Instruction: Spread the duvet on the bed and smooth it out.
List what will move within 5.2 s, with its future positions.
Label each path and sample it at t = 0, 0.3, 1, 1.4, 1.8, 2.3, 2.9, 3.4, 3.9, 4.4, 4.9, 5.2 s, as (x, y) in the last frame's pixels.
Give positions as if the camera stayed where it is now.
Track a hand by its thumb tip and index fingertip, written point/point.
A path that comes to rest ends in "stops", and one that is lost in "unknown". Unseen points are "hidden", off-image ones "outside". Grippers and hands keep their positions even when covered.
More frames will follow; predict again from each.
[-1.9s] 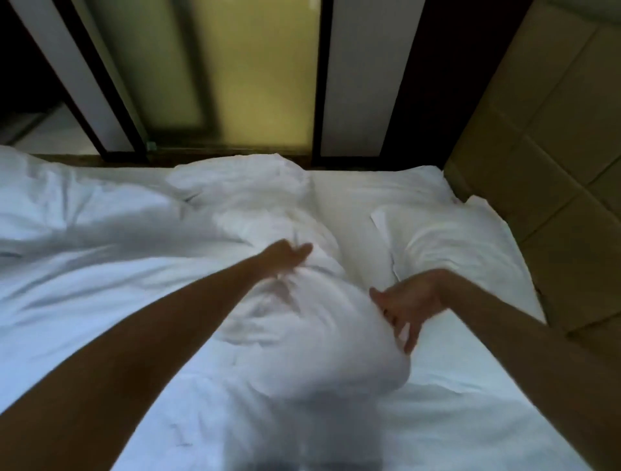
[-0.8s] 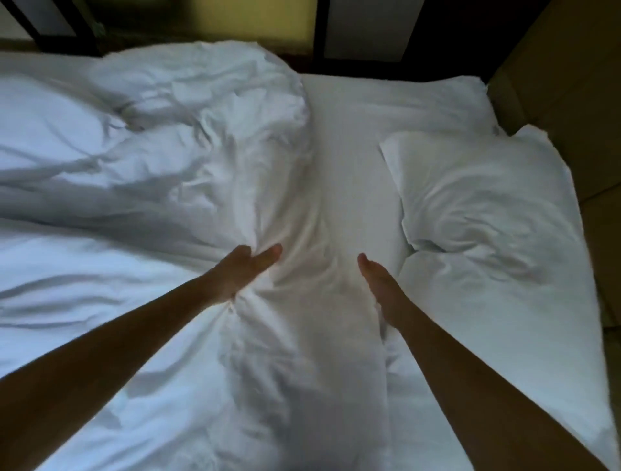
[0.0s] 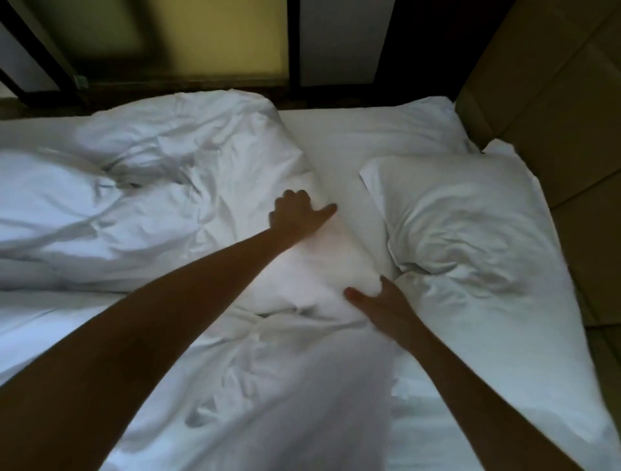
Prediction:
white duvet: (165, 248) (184, 251) (244, 241) (230, 226) (230, 226) (168, 306) (187, 253) (123, 271) (117, 275) (93, 265) (195, 227) (199, 254)
left hand: (333, 206)/(306, 204) (345, 236)/(307, 207) (379, 46)/(396, 68) (384, 228)/(374, 225) (349, 324)/(329, 312) (353, 404)/(321, 359) (434, 302)/(397, 293) (296, 302)/(250, 260) (276, 380)/(250, 367) (258, 398)/(241, 342) (430, 307)/(387, 268) (385, 404)/(341, 371)
right hand: (343, 287)/(354, 282) (336, 293)/(349, 287) (429, 241)/(448, 216) (414, 277)/(436, 267) (386, 361)/(411, 356) (369, 394)/(355, 386) (500, 309)/(458, 312) (349, 407)/(354, 405) (335, 362)/(315, 353) (253, 453)/(283, 403) outside outside

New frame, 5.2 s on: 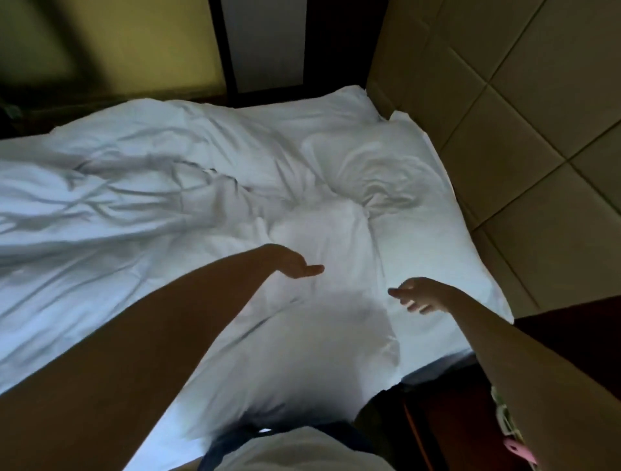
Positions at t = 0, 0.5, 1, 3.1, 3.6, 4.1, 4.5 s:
white duvet: (170, 238) (170, 238) (196, 208) (268, 132) (252, 156) (272, 171) (284, 182)
left hand: (322, 262)/(297, 263) (328, 201)/(310, 212) (316, 171)/(298, 161) unknown
right hand: (385, 292)/(399, 302) (342, 208)/(353, 210) (322, 194)/(334, 204) (367, 23)/(362, 27) (349, 171)/(362, 177) (379, 180)/(384, 193) (410, 202)/(422, 204)

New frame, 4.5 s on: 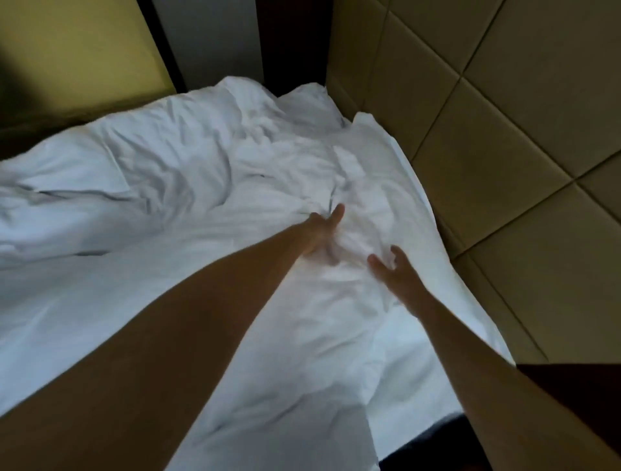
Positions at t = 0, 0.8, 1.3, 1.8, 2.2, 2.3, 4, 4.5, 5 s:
white duvet: (184, 243) (204, 291) (206, 291) (136, 305) (136, 305) (136, 305) (136, 305) (136, 305) outside
left hand: (346, 205)/(326, 228) (334, 359)/(310, 340) (379, 288)/(354, 257) (324, 372)/(319, 335) (223, 340)/(219, 353) (172, 359)/(170, 377) unknown
right hand: (364, 255)/(384, 248) (349, 409)/(351, 401) (471, 339)/(486, 336) (355, 372)/(400, 357) (226, 354)/(281, 298) (176, 378)/(234, 315) unknown

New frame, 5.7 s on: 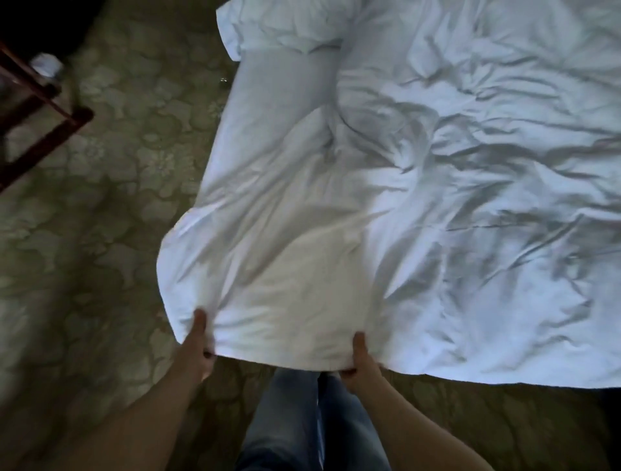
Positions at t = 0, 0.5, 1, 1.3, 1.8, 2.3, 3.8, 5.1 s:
white duvet: (446, 180) (446, 192) (435, 172) (435, 172) (386, 161) (394, 162) outside outside
left hand: (209, 300)/(215, 327) (197, 256)/(212, 256) (204, 244)/(172, 257) (284, 190)/(251, 170) (207, 147)/(207, 170) (231, 210)/(228, 198) outside outside
right hand: (356, 323)/(344, 337) (395, 300)/(372, 292) (379, 287)/(404, 303) (326, 211)/(363, 201) (254, 192)/(284, 169) (277, 245)/(288, 234) outside outside

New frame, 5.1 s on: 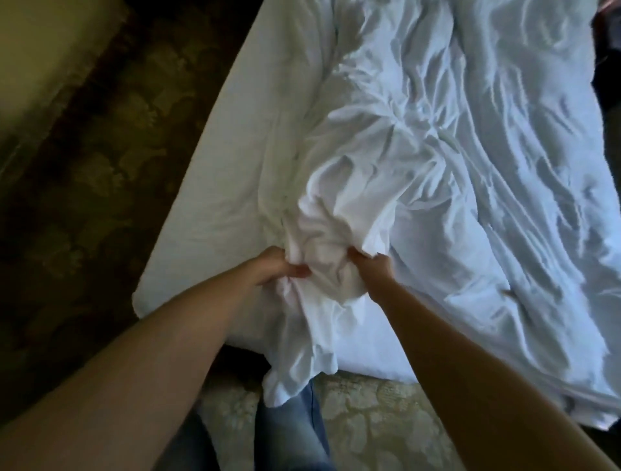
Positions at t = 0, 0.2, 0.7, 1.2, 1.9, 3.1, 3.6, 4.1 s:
white duvet: (456, 155) (412, 167) (308, 178) (365, 196) (399, 177) (321, 162) (274, 154) (286, 154)
left hand: (309, 273)/(300, 264) (240, 255)/(237, 242) (65, 244)/(46, 191) (236, 229)/(248, 256) (237, 213)/(247, 214) (140, 190)/(135, 205) (99, 143)/(98, 155) (146, 145)/(144, 151)
right hand: (348, 249)/(360, 252) (292, 261)/(305, 272) (191, 327)/(198, 335) (364, 295)/(359, 322) (402, 285)/(391, 277) (206, 255)/(189, 279) (157, 225)/(151, 254) (147, 276)/(142, 311)

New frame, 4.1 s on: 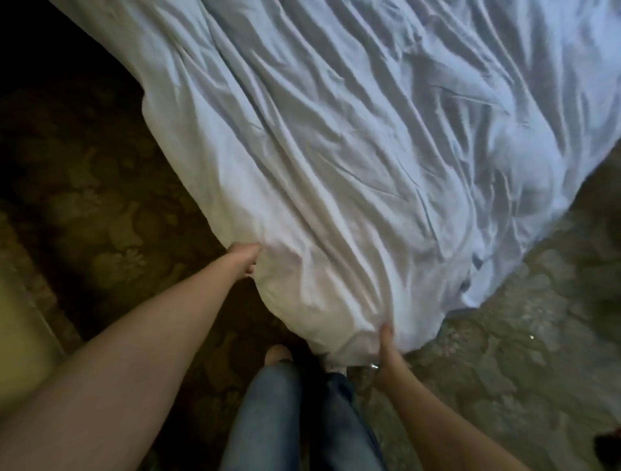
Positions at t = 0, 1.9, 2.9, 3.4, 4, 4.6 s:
white duvet: (378, 121) outside (328, 60) (327, 58) (374, 119) (374, 119)
left hand: (261, 243)/(259, 250) outside/(168, 7) (238, 109)/(254, 131) (220, 140)/(189, 153) (180, 81)/(182, 74) outside
right hand: (386, 314)/(386, 344) (320, 226)/(329, 243) (406, 332)/(394, 309) (392, 314)/(400, 354) (268, 115)/(301, 113) outside/(119, 8)

